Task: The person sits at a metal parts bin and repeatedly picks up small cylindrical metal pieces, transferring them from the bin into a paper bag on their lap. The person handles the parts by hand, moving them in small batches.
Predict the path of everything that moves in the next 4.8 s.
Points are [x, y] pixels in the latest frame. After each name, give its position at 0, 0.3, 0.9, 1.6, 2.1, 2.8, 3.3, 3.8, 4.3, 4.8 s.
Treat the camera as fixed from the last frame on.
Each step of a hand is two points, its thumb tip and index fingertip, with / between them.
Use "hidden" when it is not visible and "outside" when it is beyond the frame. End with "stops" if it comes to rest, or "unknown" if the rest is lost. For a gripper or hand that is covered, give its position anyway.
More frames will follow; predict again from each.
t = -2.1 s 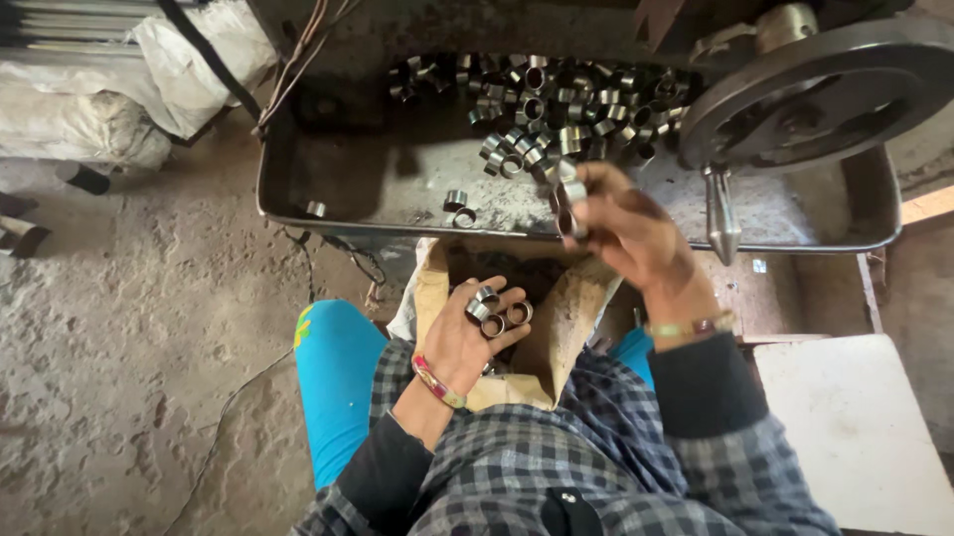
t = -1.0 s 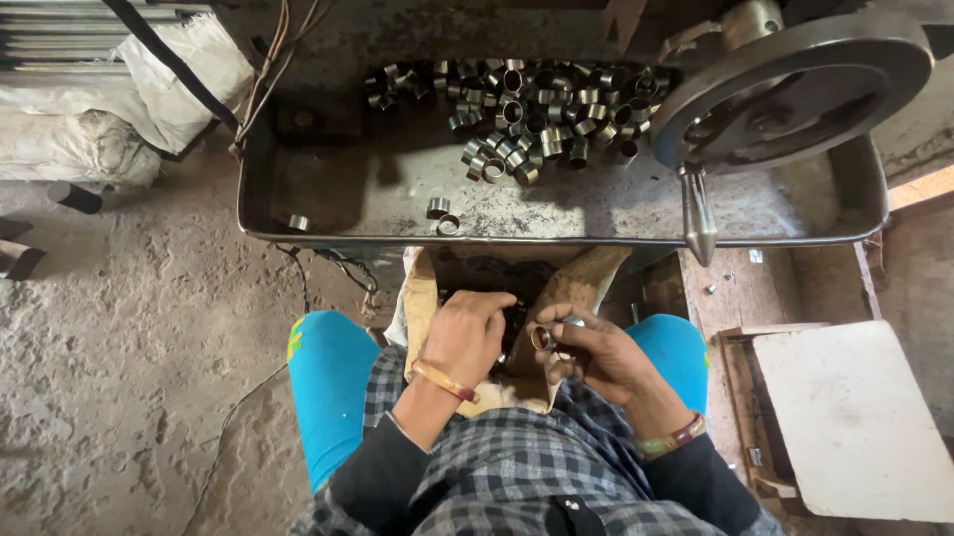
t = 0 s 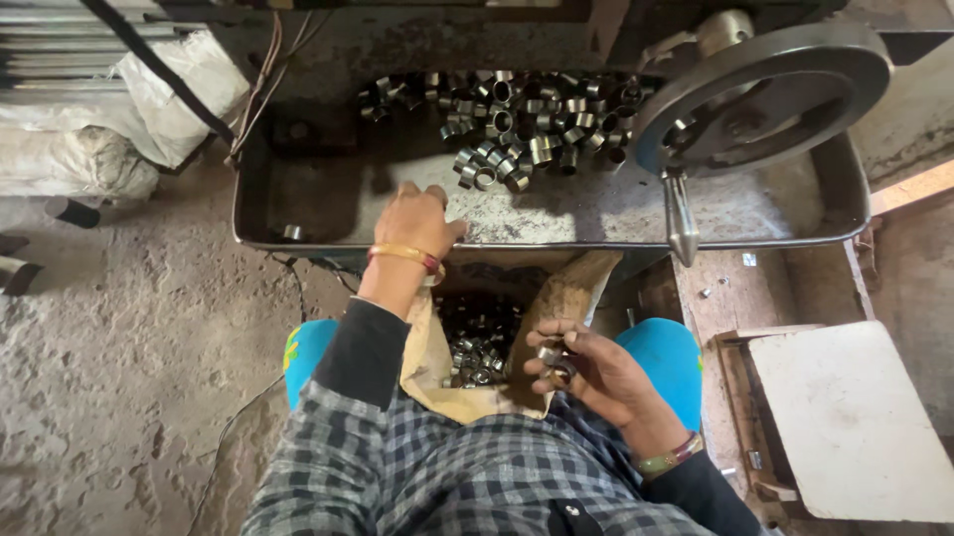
pair of steel rings: [449, 210] [461, 200] [508, 314] hidden hidden hidden hidden hidden hidden hidden
handful of steel rings: hidden hidden hidden hidden hidden [707, 185] outside hidden hidden hidden
left hand: [460, 222]/[445, 200] [480, 213]/[483, 189] [519, 312]/[536, 286] [502, 203]/[485, 160] [522, 201]/[503, 157] [493, 203]/[480, 199] [491, 204]/[478, 206] [486, 202]/[472, 207] [479, 201]/[466, 208] [488, 219]/[479, 209]
right hand: [573, 334]/[545, 328] [579, 316]/[533, 311] [579, 301]/[526, 296] [523, 330]/[518, 295] [550, 188]/[553, 141] [711, 199]/[712, 158] outside outside outside [635, 166]/[632, 144]

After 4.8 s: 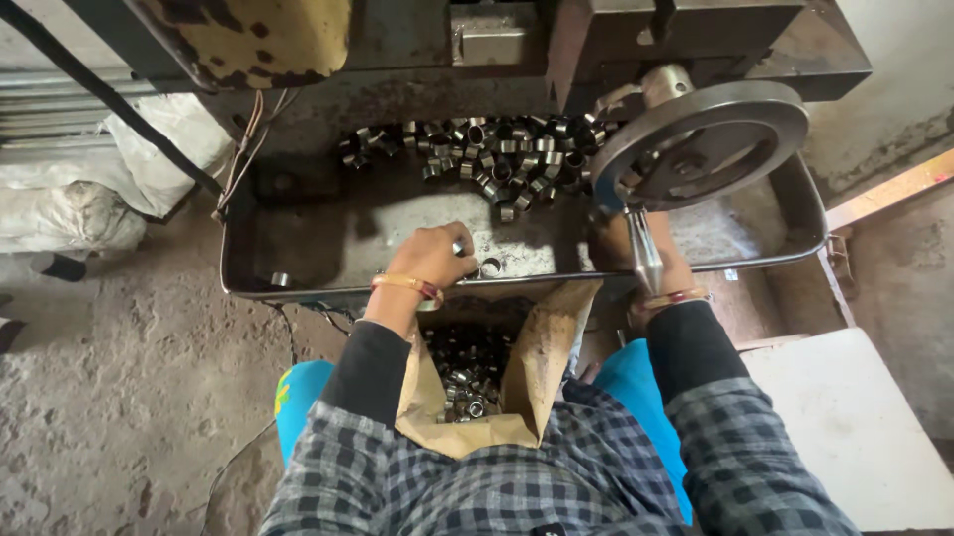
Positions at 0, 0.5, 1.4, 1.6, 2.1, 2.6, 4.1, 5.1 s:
handful of steel rings: [461, 247] [425, 241] [493, 347] [485, 360] hidden hidden hidden hidden
handful of steel rings: hidden hidden hidden hidden [521, 341] [492, 374] hidden hidden
left hand: [474, 259]/[465, 249] [400, 212]/[416, 205] [476, 371]/[492, 306] [473, 373]/[478, 322] [478, 374]/[475, 338] [475, 370]/[487, 335] [479, 195]/[466, 159] [453, 287]/[479, 281]
right hand: [612, 200]/[608, 180] [596, 221]/[596, 195] [614, 219]/[625, 190] [620, 215]/[629, 192] [528, 351]/[512, 304] [517, 382]/[498, 326] [525, 221]/[532, 190] [627, 233]/[614, 232]

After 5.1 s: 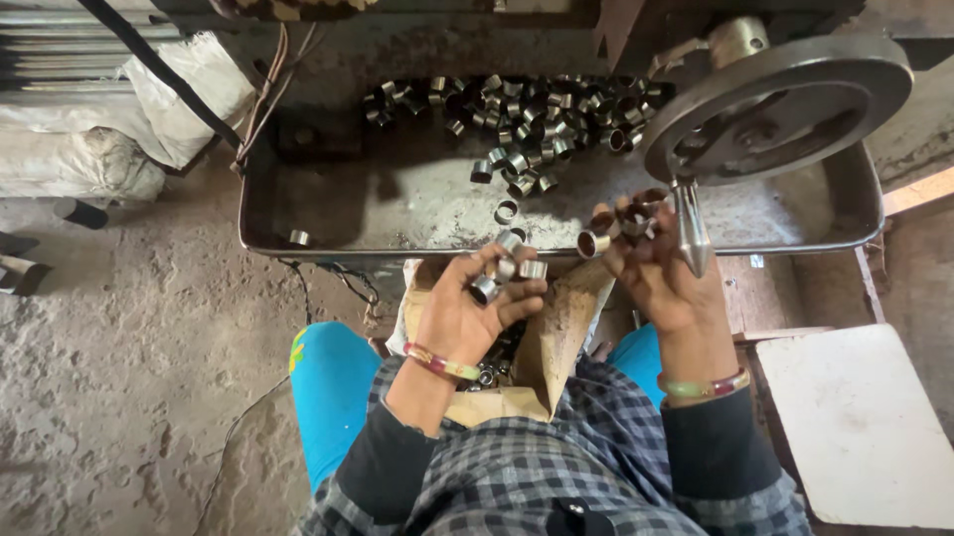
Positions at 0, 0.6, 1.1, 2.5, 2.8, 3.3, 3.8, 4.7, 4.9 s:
handful of steel rings: [620, 228] [553, 321] [525, 344] hidden hidden hidden hidden hidden hidden
handful of steel rings: hidden hidden hidden hidden [527, 172] [481, 183] [522, 272] [508, 335] [507, 332]
left hand: [477, 255]/[504, 251] [498, 314]/[520, 321] [502, 315]/[537, 323] [536, 206]/[518, 158] [532, 194]/[518, 159] [458, 155]/[474, 142] [504, 299]/[532, 229] [485, 301]/[518, 307] [475, 301]/[511, 302]
right hand: [665, 208]/[650, 207] [583, 312]/[569, 293] [552, 343]/[535, 298] [550, 217]/[570, 163] [583, 215]/[605, 175] [622, 216]/[631, 200] [676, 204]/[659, 191] [538, 259]/[531, 240] [507, 230]/[516, 198]

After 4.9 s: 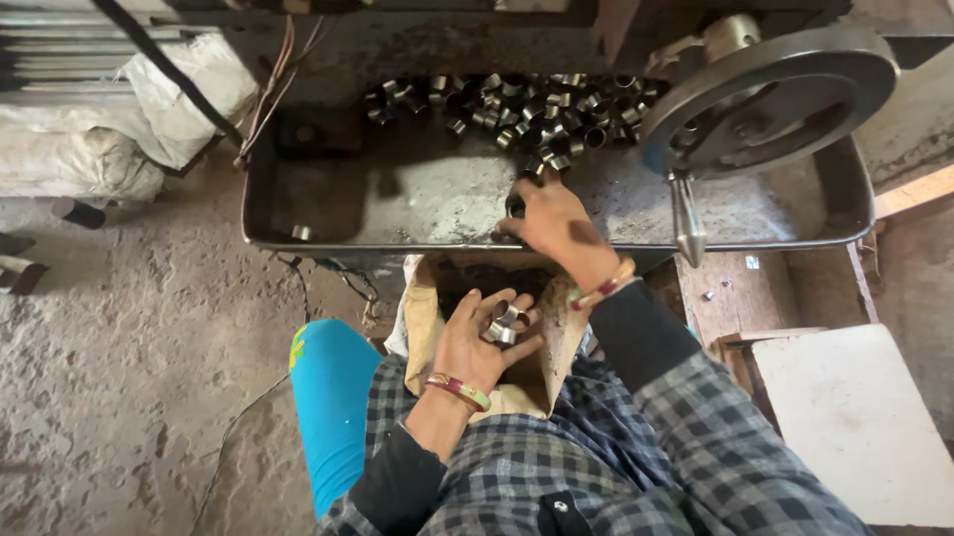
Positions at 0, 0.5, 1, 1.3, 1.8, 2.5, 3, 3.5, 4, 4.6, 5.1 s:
handful of steel rings: hidden hidden hidden hidden hidden [460, 143] [522, 253] [512, 302] [505, 322] [480, 313] [478, 309]
left hand: [474, 293]/[510, 295] [472, 283]/[503, 280] [507, 312]/[505, 289] [351, 228]/[336, 210] [488, 144]/[459, 108] [441, 111]/[459, 112] [495, 254]/[515, 209] [488, 304]/[505, 263] [495, 330]/[508, 298] [488, 325]/[496, 289] [508, 315]/[495, 278]
right hand: [506, 224]/[515, 192] [502, 249]/[502, 225] [618, 196]/[634, 184] [654, 193]/[673, 189] [675, 197]/[677, 191] [674, 195]/[676, 198] [661, 194]/[671, 201] [666, 195]/[682, 192] [668, 196]/[687, 189] [528, 222]/[526, 194] [488, 291]/[474, 262]

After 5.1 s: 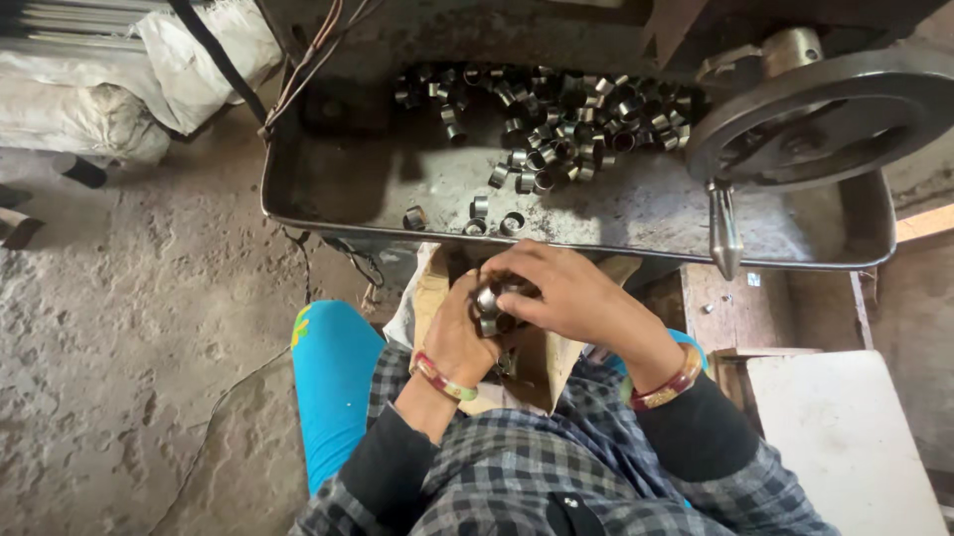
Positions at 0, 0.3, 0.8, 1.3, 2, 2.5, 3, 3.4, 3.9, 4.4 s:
handful of steel rings: [490, 307] [506, 331] hidden hidden hidden hidden hidden hidden hidden hidden
handful of steel rings: hidden hidden hidden [505, 188] [541, 324] hidden hidden hidden hidden hidden
handful of steel rings: hidden hidden hidden [626, 188] [580, 308] [586, 346] [572, 350] [567, 352] [567, 356] [559, 359]
handful of steel rings: hidden hidden hidden hidden hidden hidden [552, 163] [530, 182] [511, 151] [492, 181]
left hand: [520, 316]/[507, 277] [523, 323]/[521, 296] [529, 233]/[496, 187] [504, 158]/[514, 152] [546, 285]/[554, 284] [541, 333]/[526, 296] [570, 207]/[563, 151] [519, 209]/[530, 166] [510, 164]/[514, 130] [481, 153]/[491, 140]
right hand: [504, 290]/[492, 259] [542, 230]/[547, 178] [566, 199]/[563, 149] [650, 166]/[639, 165] [568, 268]/[562, 257] [601, 309]/[574, 309] [632, 316]/[571, 313] [626, 315]/[565, 316] [621, 321]/[565, 322] [612, 325]/[557, 325]

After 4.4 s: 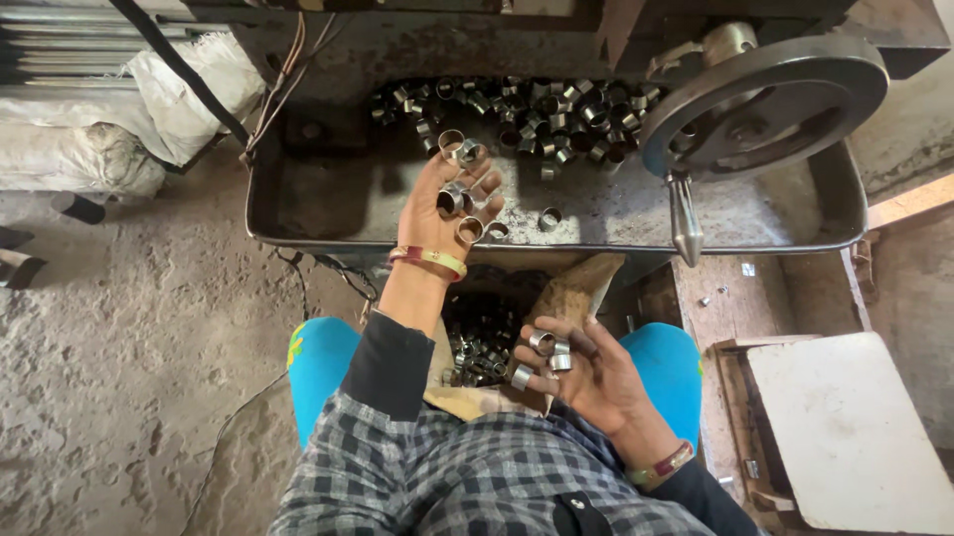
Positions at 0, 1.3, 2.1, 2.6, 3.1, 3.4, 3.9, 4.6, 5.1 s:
handful of steel rings: [544, 356] [553, 337] hidden hidden hidden hidden hidden hidden hidden
handful of steel rings: [462, 186] [500, 307] [461, 292] hidden hidden hidden hidden hidden hidden
handful of steel rings: hidden hidden hidden hidden hidden [486, 171] [499, 211] [504, 323] hidden
handful of steel rings: hidden hidden hidden hidden hidden [587, 168] [607, 214] [581, 312] [597, 335]
left hand: [448, 160]/[458, 147] [472, 310]/[483, 306] [475, 291]/[476, 277] [433, 129]/[422, 92] [478, 173]/[478, 153] [480, 164]/[482, 161] [467, 185]/[492, 182] [515, 332]/[514, 308] [496, 324]/[501, 309]
right hand: [593, 318]/[540, 322] [591, 312]/[548, 304] [545, 302]/[540, 285] [540, 168]/[582, 90] [586, 153]/[583, 128] [591, 185]/[596, 162] [632, 180]/[622, 181] [574, 291]/[567, 284] [613, 296]/[593, 310]

